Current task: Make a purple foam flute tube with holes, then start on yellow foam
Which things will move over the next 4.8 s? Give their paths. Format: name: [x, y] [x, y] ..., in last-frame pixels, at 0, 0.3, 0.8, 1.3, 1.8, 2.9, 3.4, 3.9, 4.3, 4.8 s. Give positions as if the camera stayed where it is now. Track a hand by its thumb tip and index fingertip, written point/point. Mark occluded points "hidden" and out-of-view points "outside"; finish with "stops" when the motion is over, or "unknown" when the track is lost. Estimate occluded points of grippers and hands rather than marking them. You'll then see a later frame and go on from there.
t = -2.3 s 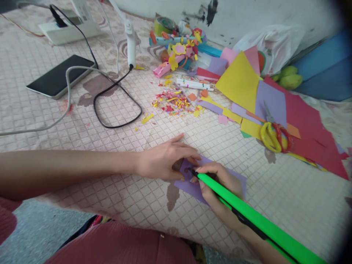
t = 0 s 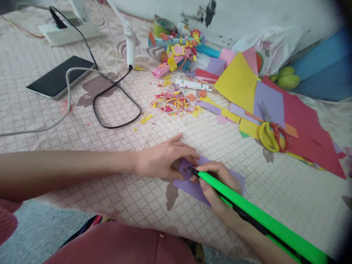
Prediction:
purple foam sheet with holes: [204, 181] [204, 182] [204, 181] [204, 182] [204, 182] [208, 175] [208, 176] [212, 177] [214, 175] [225, 120]
green utility knife: [250, 214] [249, 214] [252, 212] [257, 209] [248, 214] [252, 215] [252, 216] [323, 189] [316, 171] [267, 156]
left hand: [184, 177]/[204, 163] [183, 178]/[203, 162] [184, 178]/[203, 163] [185, 178]/[203, 163] [183, 177]/[203, 162] [186, 182]/[204, 163] [185, 181]/[205, 163] [189, 179]/[204, 154] [187, 186]/[204, 151] [182, 133]/[195, 128]
right hand: [202, 178]/[200, 172] [201, 178]/[199, 173] [202, 178]/[200, 172] [204, 177]/[203, 170] [200, 178]/[198, 173] [202, 179]/[199, 174] [201, 179]/[199, 174] [282, 164]/[295, 154] [267, 141]/[266, 134] [255, 139]/[255, 131]

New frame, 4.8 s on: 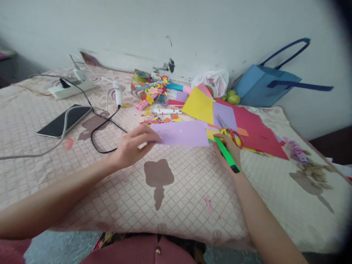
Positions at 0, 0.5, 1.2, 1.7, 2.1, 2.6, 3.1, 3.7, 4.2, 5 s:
purple foam sheet with holes: [180, 134] [171, 147] [169, 146] [167, 149] [166, 151] [164, 153] [164, 153] [164, 154] [169, 148] [167, 167]
green utility knife: [225, 153] [218, 159] [213, 159] [216, 154] [219, 152] [210, 136] [214, 136] [206, 124] [196, 131] [196, 131]
left hand: [157, 146]/[164, 142] [153, 142]/[153, 138] [157, 146]/[155, 140] [151, 141]/[151, 142] [151, 142]/[151, 142] [150, 142]/[151, 142] [151, 143]/[151, 144] [151, 143]/[152, 144] [153, 139]/[154, 139] [143, 177]/[147, 177]
right hand: [215, 143]/[214, 137] [216, 149]/[206, 141] [209, 155]/[210, 146] [210, 150]/[212, 141] [214, 149]/[212, 148] [210, 143]/[209, 132] [210, 139]/[209, 133] [207, 127]/[208, 119] [197, 141]/[199, 140] [194, 179]/[186, 176]

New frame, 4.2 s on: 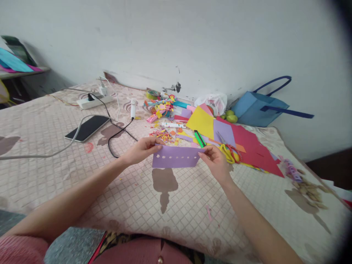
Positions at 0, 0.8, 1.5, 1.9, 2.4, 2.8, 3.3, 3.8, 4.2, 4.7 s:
purple foam sheet with holes: [176, 157] [173, 174] [172, 173] [173, 172] [172, 171] [172, 170] [173, 169] [173, 168] [174, 167] [176, 168]
left hand: [165, 148]/[164, 149] [151, 182]/[155, 182] [159, 183]/[162, 178] [160, 178]/[161, 179] [161, 181]/[166, 180] [165, 179]/[166, 181] [164, 171]/[167, 171] [171, 185]/[181, 180] [169, 182]/[181, 176] [171, 178]/[178, 174]
right hand: [200, 152]/[202, 152] [196, 188]/[190, 184] [193, 185]/[190, 183] [187, 189]/[187, 183] [186, 185]/[179, 181] [181, 188]/[178, 185] [181, 172]/[182, 178] [181, 172]/[181, 176] [181, 167]/[175, 161] [176, 161]/[175, 160]

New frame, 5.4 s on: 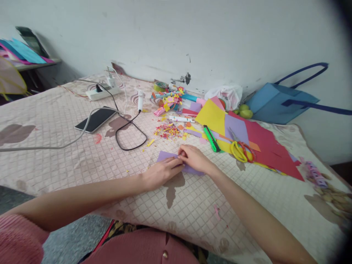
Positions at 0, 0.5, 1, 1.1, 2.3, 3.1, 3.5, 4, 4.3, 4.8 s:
left hand: [179, 172]/[185, 169] [179, 174]/[185, 168] [178, 172]/[183, 169] [179, 172]/[184, 168] [176, 169]/[176, 165] [175, 168]/[177, 165] [175, 168]/[178, 164] [175, 167]/[180, 163] [175, 168]/[178, 166] [176, 167]/[178, 166]
right hand: [181, 157]/[181, 156] [179, 157]/[180, 155] [180, 157]/[179, 156] [182, 159]/[179, 159] [188, 167]/[184, 161] [190, 166]/[185, 165] [189, 166]/[184, 166] [190, 167]/[184, 166] [189, 168]/[184, 167] [189, 175]/[185, 164]

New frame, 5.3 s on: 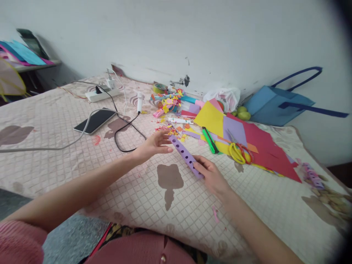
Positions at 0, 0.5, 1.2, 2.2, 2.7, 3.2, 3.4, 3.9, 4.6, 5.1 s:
purple foam sheet with holes: [186, 156] [183, 156] [181, 146] [160, 149] [163, 140] [163, 137] [162, 137] [139, 142] [116, 136] [128, 136]
white hot glue gun: [140, 100] [140, 100] [140, 100] [140, 100] [140, 100] [140, 100] [140, 100] [140, 100] [143, 96] [185, 117]
left hand: [173, 151]/[174, 133] [181, 148]/[181, 144] [171, 138]/[172, 137] [159, 142]/[161, 143] [157, 132]/[155, 133] [159, 133]/[156, 132] [159, 132]/[156, 131] [133, 135]/[133, 134] [109, 129]/[111, 130] [126, 131]/[126, 132]
right hand: [193, 163]/[189, 157] [189, 163]/[184, 158] [192, 159]/[200, 144] [190, 151]/[183, 146] [185, 160]/[179, 156] [180, 178]/[180, 188] [193, 153]/[189, 159] [169, 124]/[168, 126] [136, 100]/[139, 100] [179, 128]/[180, 133]

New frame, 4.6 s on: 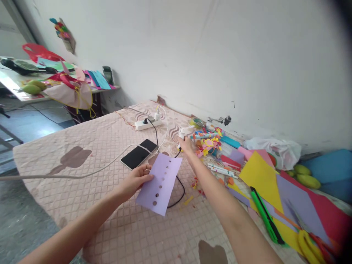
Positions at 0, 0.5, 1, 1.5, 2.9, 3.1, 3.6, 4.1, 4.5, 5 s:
purple foam sheet with holes: [160, 183] [173, 186] [198, 206] [198, 212] [190, 192] stops
white hot glue gun: [186, 133] [252, 192] [262, 201] [237, 194] [221, 240] [219, 239] [215, 238] [215, 236] [216, 235] [219, 227]
left hand: [157, 175]/[155, 171] [173, 182]/[170, 178] [206, 200]/[204, 195] [213, 210]/[204, 209] [197, 190]/[192, 188] [197, 191]/[191, 188] [197, 191]/[192, 189] [196, 191]/[194, 188] stops
right hand: [179, 136]/[180, 135] [241, 204]/[242, 210] [245, 206]/[237, 203] [223, 199]/[216, 196] [219, 258]/[216, 253] [217, 255]/[217, 262] [212, 255]/[216, 262] [212, 253]/[216, 260] [212, 250]/[213, 253] [215, 242]/[216, 247]

